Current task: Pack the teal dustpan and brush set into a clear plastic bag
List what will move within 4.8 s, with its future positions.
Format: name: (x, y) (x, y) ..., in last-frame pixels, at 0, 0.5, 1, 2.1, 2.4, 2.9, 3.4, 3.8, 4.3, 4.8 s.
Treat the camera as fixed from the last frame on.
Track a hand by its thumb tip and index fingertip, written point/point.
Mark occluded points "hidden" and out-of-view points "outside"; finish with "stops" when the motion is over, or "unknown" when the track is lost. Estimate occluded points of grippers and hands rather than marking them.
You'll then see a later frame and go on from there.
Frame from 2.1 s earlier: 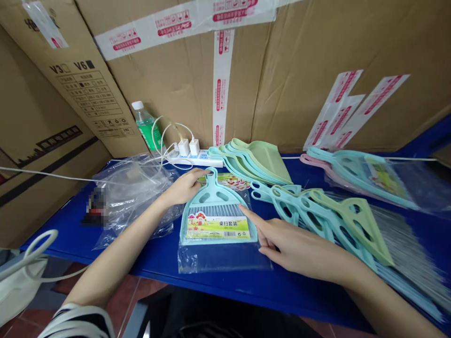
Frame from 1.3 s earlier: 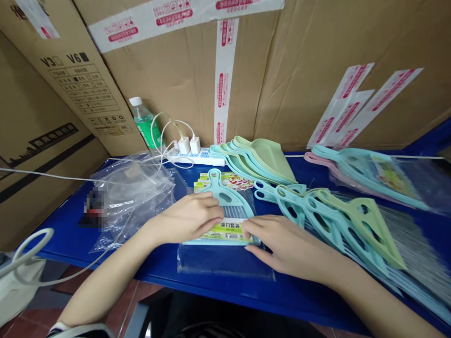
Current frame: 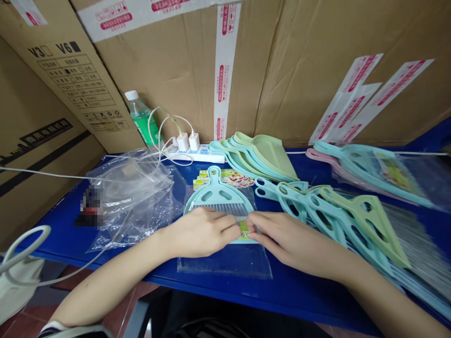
left hand: (233, 231)/(227, 237) (240, 246)/(230, 237) (237, 244)/(226, 236) (224, 229)/(228, 225) (225, 229)/(230, 227) (217, 239)/(223, 232) (214, 245)/(224, 230) (211, 242)/(227, 231) (194, 241)/(199, 239) (190, 242)/(195, 245)

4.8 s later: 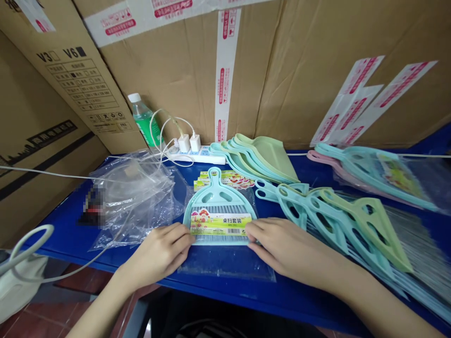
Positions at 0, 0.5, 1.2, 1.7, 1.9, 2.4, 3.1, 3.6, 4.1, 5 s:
left hand: (190, 242)/(194, 245) (189, 242)/(194, 243) (191, 241)/(197, 241) (191, 242)/(196, 241) (189, 240)/(199, 242) (193, 248)/(207, 239) (175, 258)/(199, 244) (179, 252)/(195, 245) (187, 245)/(195, 242) (193, 228)/(197, 231)
right hand: (251, 240)/(255, 249) (264, 247)/(256, 251) (268, 243)/(263, 253) (267, 246)/(268, 256) (257, 237)/(262, 251) (251, 239)/(246, 242) (254, 244)/(224, 247) (281, 252)/(236, 250) (273, 273)/(247, 256) (252, 233)/(252, 247)

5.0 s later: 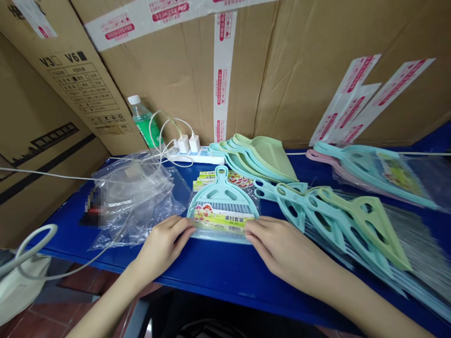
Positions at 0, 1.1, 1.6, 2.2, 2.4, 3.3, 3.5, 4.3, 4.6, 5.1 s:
left hand: (192, 227)/(196, 231) (193, 217)/(196, 216) (181, 206)/(185, 207) (220, 254)/(231, 225) (207, 248)/(219, 226) (190, 240)/(209, 229) (191, 240)/(208, 229) (209, 241)/(222, 227) (204, 240)/(220, 228) (187, 238)/(205, 220)
right hand: (250, 232)/(250, 246) (243, 227)/(221, 224) (244, 228)/(220, 225) (239, 229)/(229, 229) (247, 226)/(228, 224) (257, 224)/(245, 232) (247, 221)/(232, 224) (231, 237)/(222, 229) (234, 234)/(225, 227) (240, 228)/(233, 226)

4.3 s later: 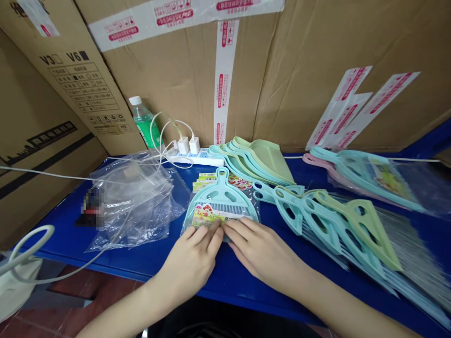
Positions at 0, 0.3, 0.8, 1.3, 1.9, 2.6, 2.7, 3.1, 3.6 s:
left hand: (209, 242)/(222, 229) (203, 241)/(219, 229) (187, 239)/(205, 222) (177, 236)/(194, 220) (189, 237)/(208, 219) (178, 235)/(196, 218) (171, 234)/(193, 219) (186, 225)/(195, 222) (183, 230)/(188, 223)
right hand: (231, 239)/(221, 230) (233, 235)/(225, 228) (239, 229)/(232, 228) (247, 225)/(241, 237) (227, 245)/(219, 223) (241, 231)/(234, 228) (247, 228)/(241, 232) (256, 228)/(250, 234) (261, 225)/(245, 223)

